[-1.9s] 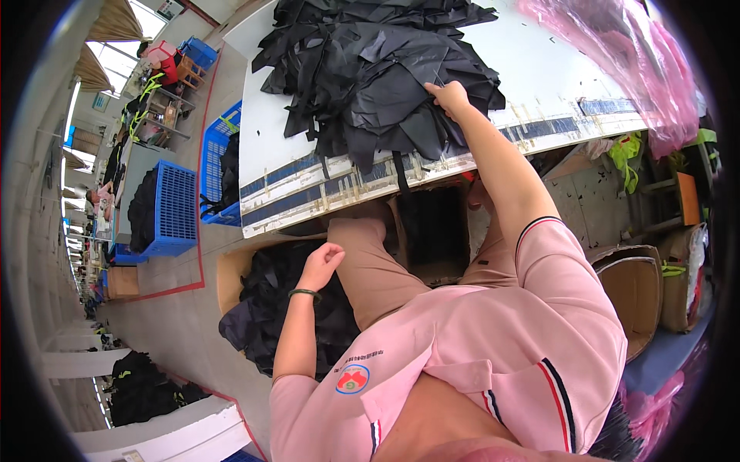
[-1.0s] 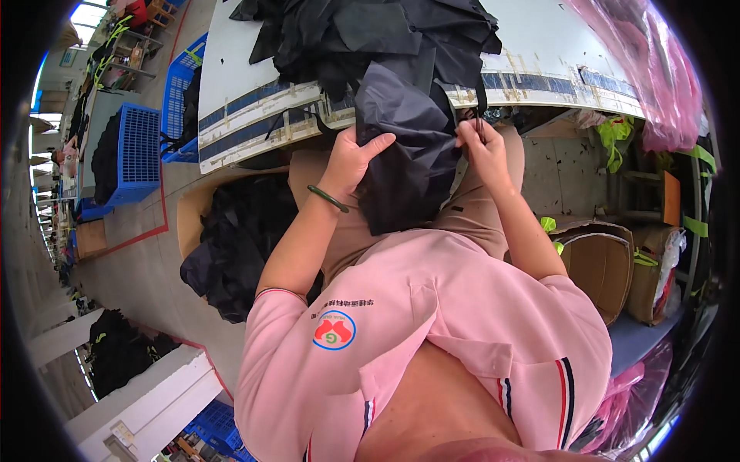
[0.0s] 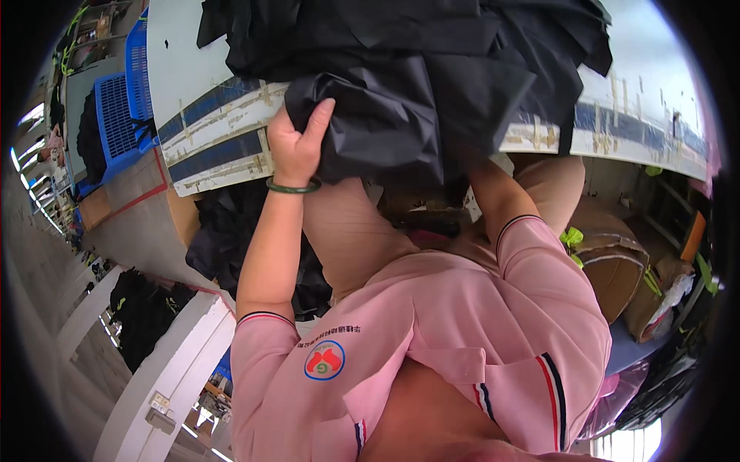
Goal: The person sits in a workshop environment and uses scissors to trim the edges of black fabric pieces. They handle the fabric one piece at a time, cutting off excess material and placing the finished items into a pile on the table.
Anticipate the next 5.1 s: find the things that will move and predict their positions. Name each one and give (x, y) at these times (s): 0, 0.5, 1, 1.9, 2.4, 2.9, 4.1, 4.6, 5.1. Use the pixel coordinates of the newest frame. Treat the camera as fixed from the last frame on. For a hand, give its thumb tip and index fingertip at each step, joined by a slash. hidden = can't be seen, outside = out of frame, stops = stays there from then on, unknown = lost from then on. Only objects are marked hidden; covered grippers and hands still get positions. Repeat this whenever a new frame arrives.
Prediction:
black fabric piece: (382, 125) (403, 118) (398, 114) (366, 371) (407, 360) (440, 349) (421, 335) (404, 361) (402, 371)
small thread snips: hidden hidden hidden hidden (439, 339) (513, 369) (484, 349) (488, 366) (490, 373)
left hand: (325, 97)/(319, 87) (331, 122)/(324, 105) (316, 97)/(317, 84) (318, 365)/(324, 343) (400, 359)/(401, 337) (316, 356)/(385, 289) (404, 394)/(379, 397) (421, 364)/(411, 347) (390, 362)/(385, 361)
right hand: (437, 134)/(437, 129) (445, 141)/(447, 138) (425, 180)/(422, 174) outside (434, 358)/(412, 328) (463, 369)/(470, 358) (435, 349)/(455, 345) (437, 358)/(458, 361) (457, 374)/(461, 372)

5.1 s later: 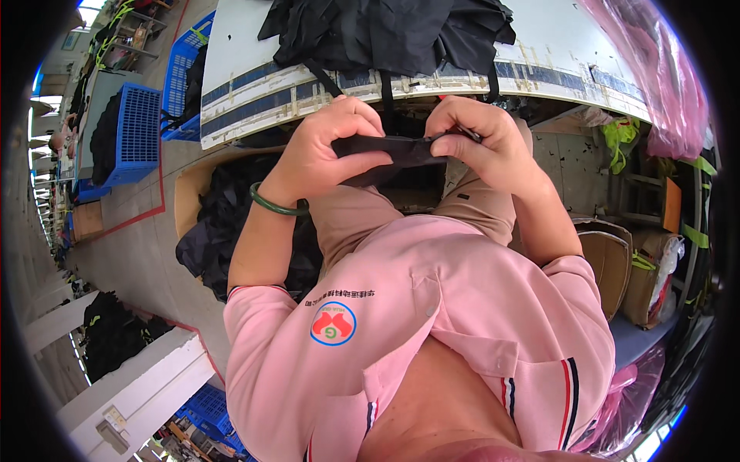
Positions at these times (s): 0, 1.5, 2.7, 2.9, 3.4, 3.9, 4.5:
black fabric piece: (391, 156) (409, 153) (399, 124) (402, 119) (405, 115) (407, 117) (409, 149)
small thread snips: (460, 133) (437, 105) (418, 120) (410, 128) (404, 126) (411, 129) (428, 130)
left hand: (380, 155)/(376, 145) (398, 135)/(396, 129) (382, 124)/(378, 115) (379, 122)/(374, 111) (392, 132)/(386, 119) (395, 135)/(390, 124) (397, 145)/(399, 131)
right hand: (437, 149)/(438, 140) (412, 118)/(412, 116) (415, 132)/(411, 129) (405, 145)/(405, 155) (392, 145)/(414, 144) (399, 141)/(418, 147) (420, 149)/(442, 150)

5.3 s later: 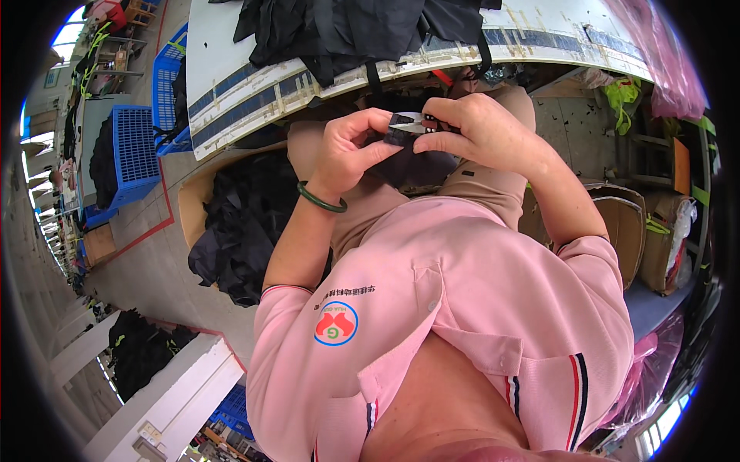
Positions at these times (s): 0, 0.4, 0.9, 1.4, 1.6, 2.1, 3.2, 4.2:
black fabric piece: (410, 156) (411, 157) (409, 165) (377, 203) (376, 205) (377, 206) (406, 153) (275, 232)
small thread snips: (421, 125) (424, 123) (436, 122) (430, 155) (425, 159) (420, 162) (427, 125) hidden
left hand: (397, 148)/(399, 136) (398, 149)/(401, 136) (396, 157)/(401, 144) (380, 174)/(395, 169) (382, 178)/(398, 176) (388, 180)/(401, 178) (401, 131)/(404, 113) (293, 261)/(288, 256)
right hand: (422, 148)/(441, 126) (425, 146)/(447, 131) (434, 149)/(452, 132) (437, 186)/(444, 156) (432, 188)/(438, 160) (428, 189)/(440, 163) (422, 150)/(447, 134) (423, 36)/(440, 42)

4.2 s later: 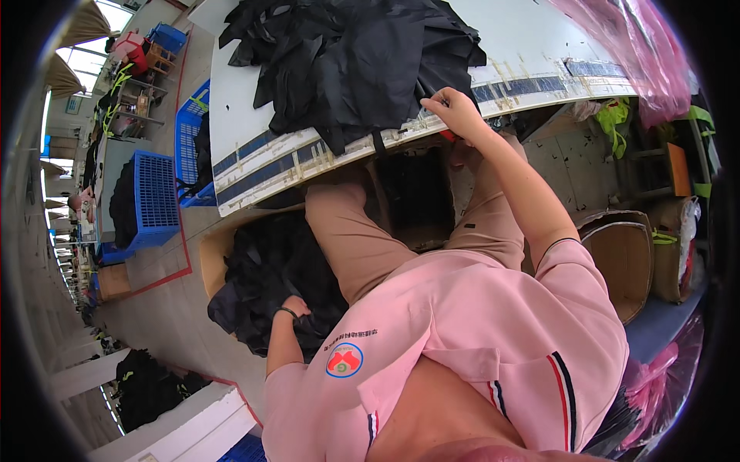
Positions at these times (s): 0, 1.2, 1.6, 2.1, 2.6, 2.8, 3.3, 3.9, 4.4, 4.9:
black fabric piece: (437, 72) (414, 253) (403, 232) (369, 177) (398, 177) (402, 171) (379, 161) (400, 177) (396, 179) (392, 212)
small thread snips: hidden hidden hidden (451, 122) (448, 117) (447, 125) (454, 133) (454, 147) (431, 162) (464, 180)
left hand: (312, 311)/(307, 306) (479, 207)/(480, 179) (432, 180)/(421, 144) (388, 167)/(368, 137) (335, 159)/(380, 144) (387, 198)/(392, 150) (324, 164)/(328, 165) (414, 191)/(401, 161) (408, 191)/(396, 175) (379, 199)/(386, 188)
right hand: (425, 103)/(441, 106) (425, 276)/(421, 264) (419, 256)/(414, 243) (429, 123)/(424, 133) (427, 135)/(430, 133) (425, 141)/(430, 140) (427, 154)/(445, 153) (419, 170)/(432, 163) (419, 172)/(417, 145) (430, 209)/(434, 200)

